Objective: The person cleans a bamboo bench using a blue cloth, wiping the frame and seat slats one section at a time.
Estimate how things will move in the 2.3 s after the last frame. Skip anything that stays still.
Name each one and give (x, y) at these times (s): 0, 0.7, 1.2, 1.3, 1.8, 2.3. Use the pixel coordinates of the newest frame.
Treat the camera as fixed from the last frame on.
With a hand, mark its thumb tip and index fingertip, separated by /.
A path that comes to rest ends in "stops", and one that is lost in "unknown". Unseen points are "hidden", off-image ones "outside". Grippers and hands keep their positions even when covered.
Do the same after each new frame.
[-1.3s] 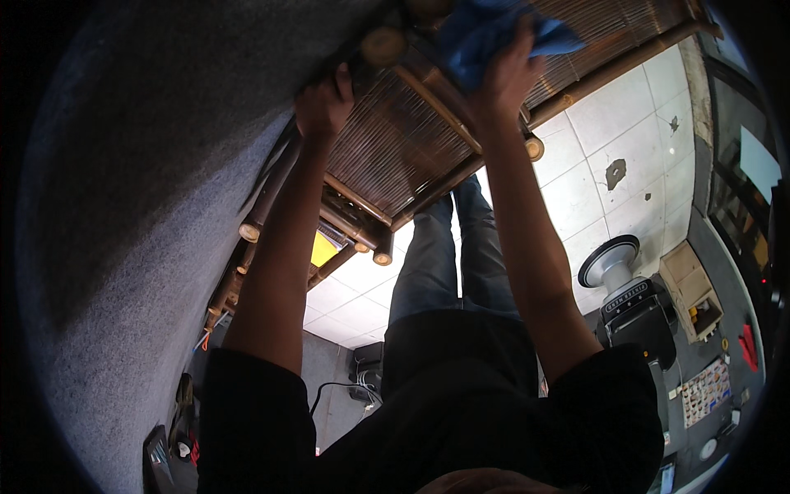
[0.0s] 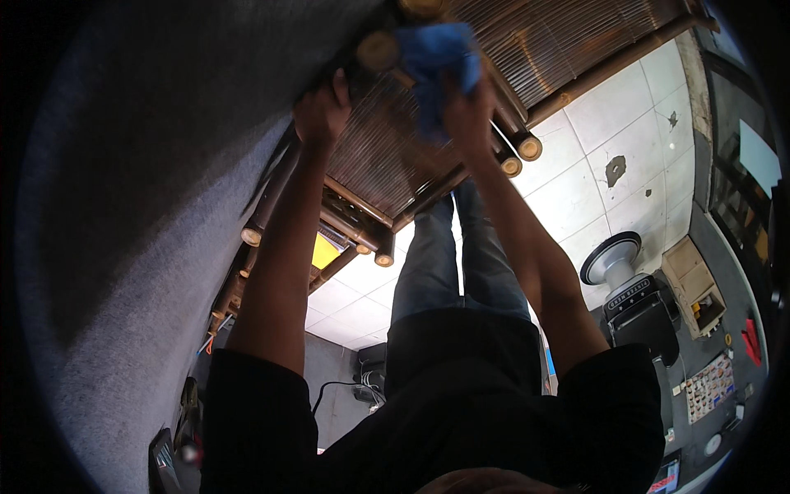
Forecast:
blue cloth: (436, 64) (423, 17) (415, 15) (406, 21) (396, 41) (387, 50)
right hand: (440, 82)/(453, 55) (422, 47)/(434, 16) (402, 55)/(413, 23) (384, 67)/(385, 40) (380, 89)/(372, 56) (385, 96)/(371, 66)

